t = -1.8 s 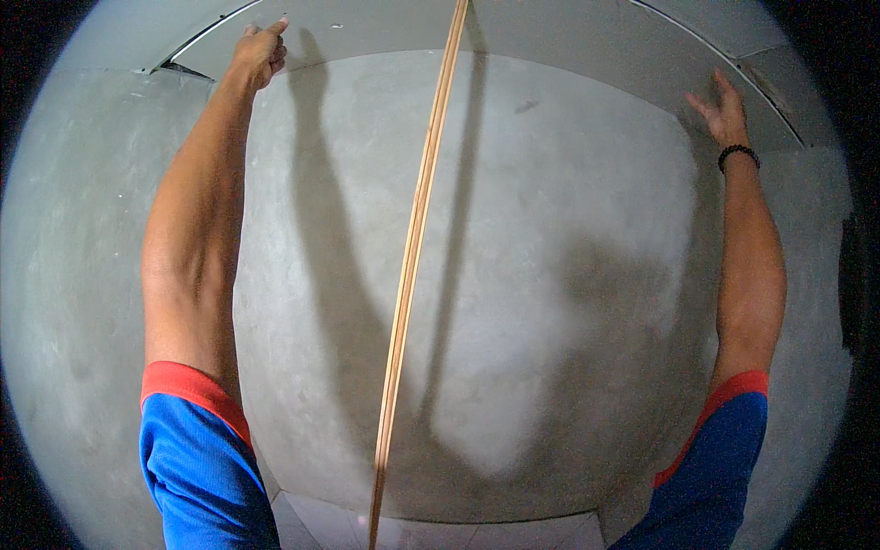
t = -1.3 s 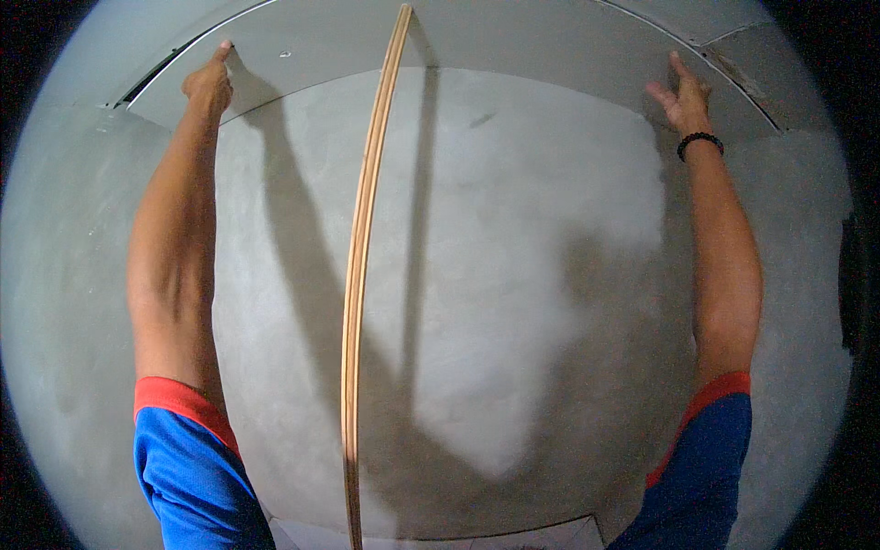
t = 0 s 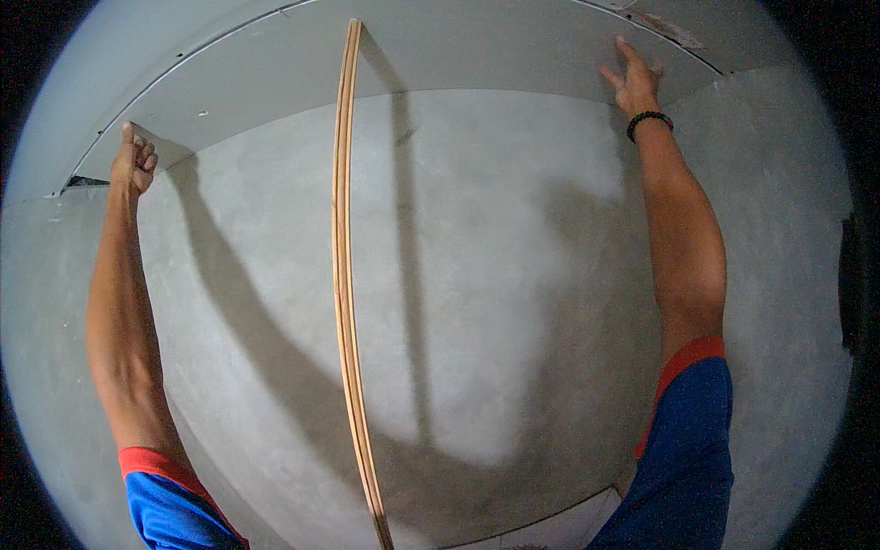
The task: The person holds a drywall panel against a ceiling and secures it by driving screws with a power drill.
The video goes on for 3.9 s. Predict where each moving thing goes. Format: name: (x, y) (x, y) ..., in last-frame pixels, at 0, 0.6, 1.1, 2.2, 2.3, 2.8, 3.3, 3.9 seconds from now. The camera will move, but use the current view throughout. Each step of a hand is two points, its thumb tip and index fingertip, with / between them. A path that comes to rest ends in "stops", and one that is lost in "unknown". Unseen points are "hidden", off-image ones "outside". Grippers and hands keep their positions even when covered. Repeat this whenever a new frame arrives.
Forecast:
grey drywall panel: (385, 41) (393, 41) (395, 36) (371, 23) (368, 20) (351, 11) (322, 30) (324, 41)
left hand: (128, 123)/(135, 141) (142, 118)/(149, 136) (123, 115)/(138, 130) (104, 128)/(120, 142) (102, 123)/(121, 130) (130, 103)/(143, 111) (127, 109)/(133, 124) (127, 108)/(133, 122)
right hand: (610, 47)/(644, 47) (601, 69)/(621, 53) (591, 50)/(614, 49) (590, 13)/(601, 20) (560, 28)/(604, 13) (604, 13)/outside (587, 27)/(613, 1) (598, 23)/(621, 4)

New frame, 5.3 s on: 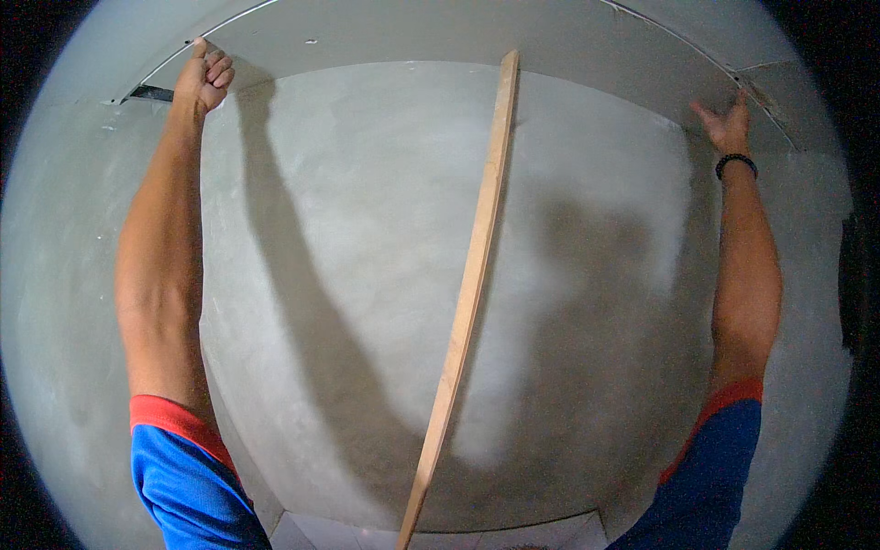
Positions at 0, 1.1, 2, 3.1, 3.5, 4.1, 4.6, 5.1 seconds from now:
grey drywall panel: (465, 22) (466, 30) hidden hidden hidden hidden hidden (565, 35)
cordless power drill: hidden hidden hidden outside outside outside outside (517, 538)
left hand: (201, 39)/(207, 59) (204, 33)/(204, 52) (510, 498)/(525, 517) outside outside outside outside outside
right hand: (719, 94)/(726, 85) (706, 104)/(722, 97) (630, 288)/(617, 274) outside outside outside (466, 549)/(465, 545) (455, 530)/(449, 523)

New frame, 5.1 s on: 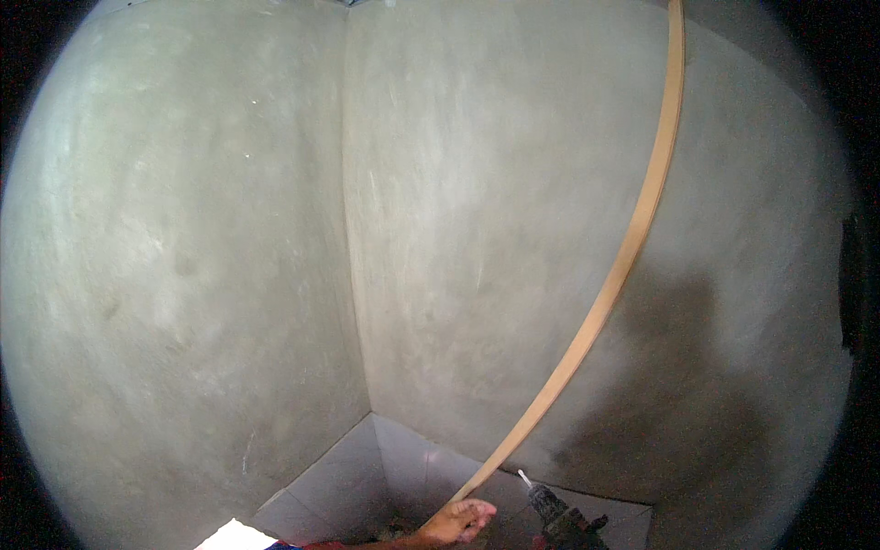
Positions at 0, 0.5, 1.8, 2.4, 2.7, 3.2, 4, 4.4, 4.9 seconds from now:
cordless power drill: (569, 528) (556, 476) (543, 486) (552, 472) (540, 485) (536, 480) (547, 457) (600, 376) (477, 150)
black drywall screw: hidden hidden (408, 419) (427, 419) (438, 400) (460, 388) (514, 334) (583, 228) (450, 58)
left hand: (481, 509)/(489, 512) (443, 375)/(463, 381) (409, 422)/(406, 420) (425, 415)/(422, 413) (437, 395)/(436, 396) (464, 387)/(463, 393) (348, 337)/(359, 329) (214, 298)/(210, 287) (213, 312)/(211, 301)
right hand: (526, 500)/(523, 490) (534, 522)/(516, 481) (528, 525)/(509, 493) (541, 509)/(521, 479) (528, 510)/(497, 490) (536, 508)/(488, 489) (552, 501)/(505, 469) (522, 414)/(573, 361) (505, 177)/(469, 124)

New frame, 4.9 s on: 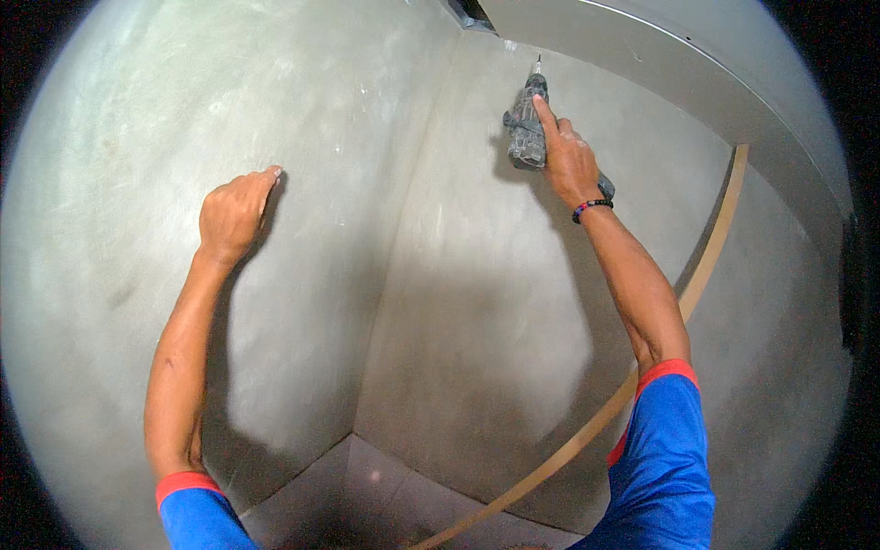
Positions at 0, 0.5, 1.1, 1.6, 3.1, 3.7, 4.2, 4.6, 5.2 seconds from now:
grey drywall panel: (701, 89) (701, 89) (701, 89) (701, 89) (701, 89) (701, 89) (731, 68) (665, 25) (652, 28)
cordless power drill: (531, 131) (536, 132) (541, 124) (539, 120) (690, 163) hidden hidden hidden hidden
left hand: (271, 185)/(275, 173) (248, 203)/(258, 181) (247, 201)/(257, 184) (254, 199)/(265, 179) (284, 197)/(275, 190) (309, 157)/(310, 143) (562, 18)/(556, 26) outside/(574, 1) outside
right hand: (552, 151)/(541, 103) (559, 137)/(538, 100) (562, 127)/(542, 95) (559, 122)/(538, 90) (668, 189)/(733, 88) (820, 414)/(823, 380) unknown

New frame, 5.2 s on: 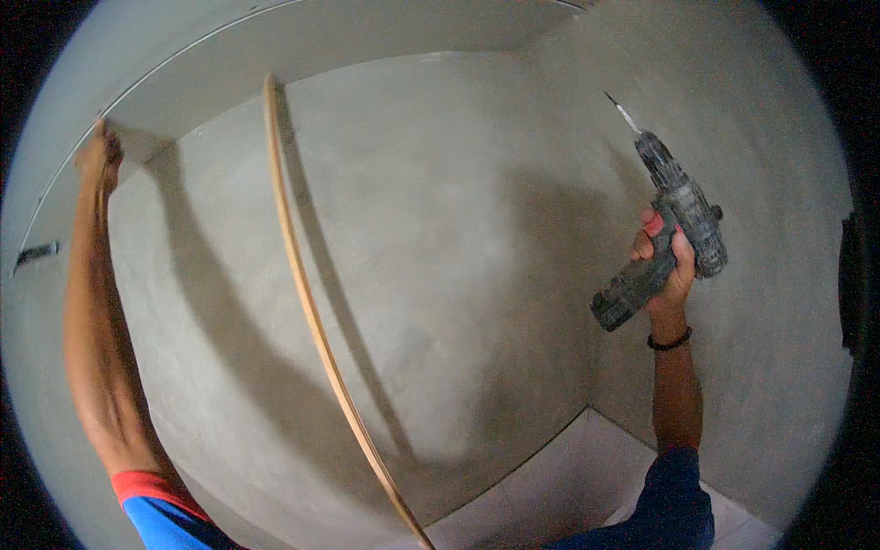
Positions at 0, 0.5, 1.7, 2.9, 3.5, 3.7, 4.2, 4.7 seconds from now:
grey drywall panel: (247, 55) (211, 43) (218, 53) (238, 45) (257, 43) (251, 36) (231, 36) (225, 57)
cordless power drill: (682, 217) (687, 220) (701, 206) (750, 241) (742, 255) (743, 242) (747, 248) (760, 277)
black drywall screw: (610, 99) (631, 100) (651, 72) (682, 90) (684, 105) (674, 89) (674, 94) (700, 113)
left hand: (107, 116)/(112, 131) (64, 139)/(67, 153) (57, 156)/(61, 168) (39, 194)/(55, 204) (70, 158)/(73, 174) (102, 106)/(104, 132) (199, 2)/(176, 51) (184, 27)/(177, 71)
right hand: (685, 234)/(659, 212) (687, 236)/(654, 214) (703, 220)/(677, 196) (743, 267)/(721, 235) (743, 282)/(713, 251) (743, 279)/(714, 242) (755, 285)/(729, 243) (756, 300)/(727, 264)

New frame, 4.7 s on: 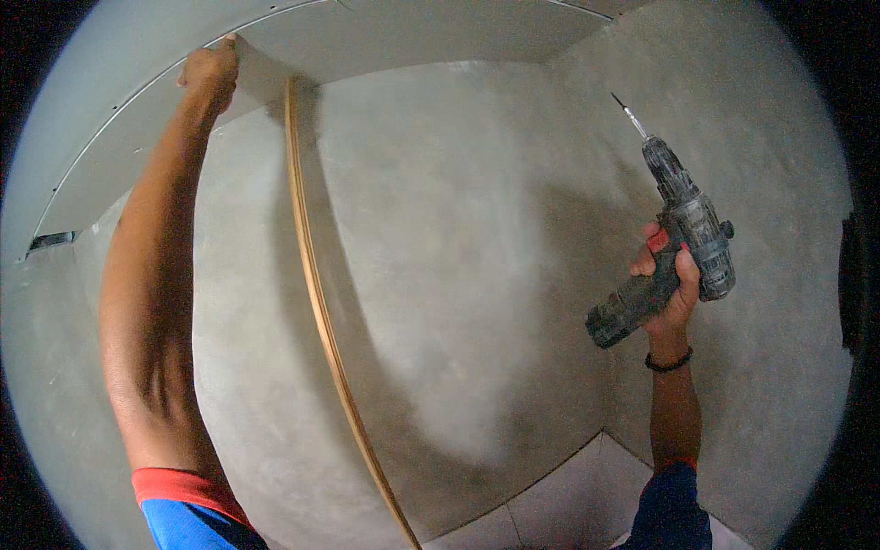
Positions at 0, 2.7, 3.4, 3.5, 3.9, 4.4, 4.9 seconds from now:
grey drywall panel: (264, 62) (205, 227) (83, 207) (85, 200) (81, 205) (83, 209) (74, 217)
cordless power drill: (690, 231) (652, 415) (743, 466) (743, 457) (740, 444) (750, 386) (757, 400)
black drywall screw: (617, 100) (587, 145) hidden hidden hidden hidden (649, 226)
left hand: (237, 34)/(228, 68) (102, 310)/(115, 327) (30, 244)/(36, 272) (29, 242)/(35, 271) (25, 247)/(31, 279) stops
right hand: (686, 249)/(658, 223) (637, 416)/(699, 378) (758, 458)/(734, 415) (761, 445)/(735, 407) (739, 440)/(718, 404) (748, 400)/(734, 351) (745, 427)/(733, 385)

